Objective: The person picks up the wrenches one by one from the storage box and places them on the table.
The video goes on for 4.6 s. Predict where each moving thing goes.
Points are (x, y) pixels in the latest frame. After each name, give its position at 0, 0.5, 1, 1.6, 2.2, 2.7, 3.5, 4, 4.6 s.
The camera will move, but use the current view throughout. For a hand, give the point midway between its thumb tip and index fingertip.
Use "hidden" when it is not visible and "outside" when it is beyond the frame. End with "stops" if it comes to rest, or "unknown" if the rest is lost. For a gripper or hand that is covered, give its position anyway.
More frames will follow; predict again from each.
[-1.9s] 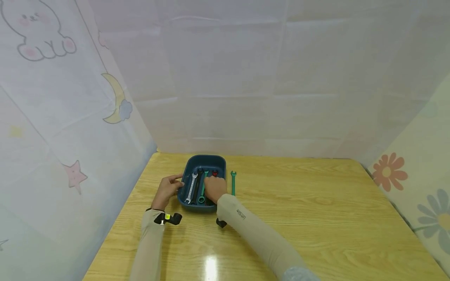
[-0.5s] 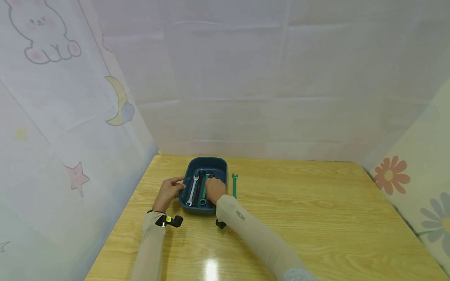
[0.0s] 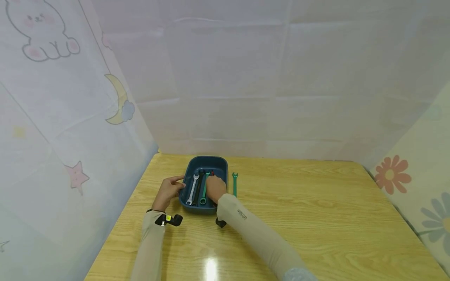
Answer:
red wrench: (212, 190) (211, 188) (211, 187) (212, 186) (212, 184) (212, 182) (214, 181) (217, 180) (218, 179)
right hand: (213, 187) (213, 187) (213, 186) (214, 185) (215, 183) (215, 182) (218, 181) (221, 181) (222, 179)

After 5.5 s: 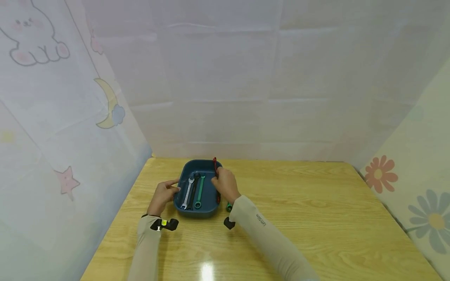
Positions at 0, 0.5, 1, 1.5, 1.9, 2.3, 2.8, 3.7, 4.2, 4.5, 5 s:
red wrench: (217, 180) (220, 179) (223, 180) (226, 181) (231, 184) (235, 187) (237, 191) stops
right hand: (221, 180) (225, 180) (228, 180) (231, 182) (234, 184) (239, 188) (240, 192) (242, 195) stops

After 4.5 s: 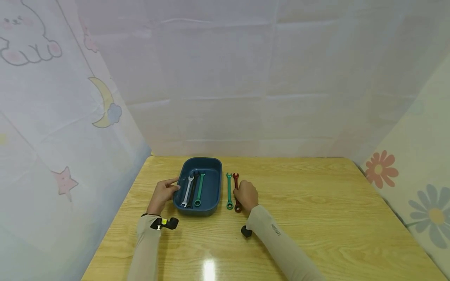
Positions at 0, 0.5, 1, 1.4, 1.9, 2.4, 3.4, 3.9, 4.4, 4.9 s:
right hand: (242, 194) (242, 195) (242, 195) (242, 194) (242, 186) (240, 182) (235, 175) (232, 172) (229, 171) (226, 169)

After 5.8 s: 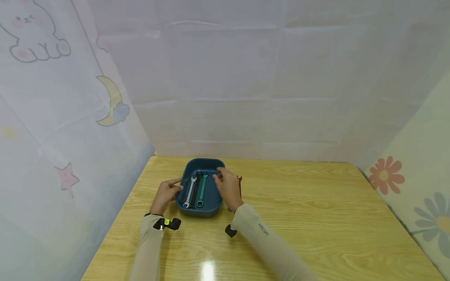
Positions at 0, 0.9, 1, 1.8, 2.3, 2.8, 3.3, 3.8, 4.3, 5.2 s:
right hand: (219, 173) (212, 177) (211, 177) (208, 182) (207, 187) (208, 190) (207, 191) (207, 190) (207, 185) (208, 192)

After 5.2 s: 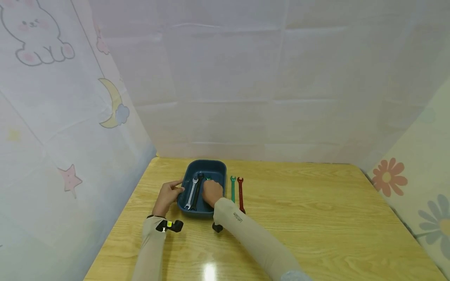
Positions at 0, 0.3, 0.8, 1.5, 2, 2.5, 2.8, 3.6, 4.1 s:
green wrench: (209, 194) (210, 193) (209, 192) (210, 191) (209, 191) (208, 190) (207, 188) (210, 185) (211, 183)
right hand: (209, 193) (210, 193) (210, 192) (209, 192) (209, 190) (209, 188) (209, 187) (213, 186) (215, 182)

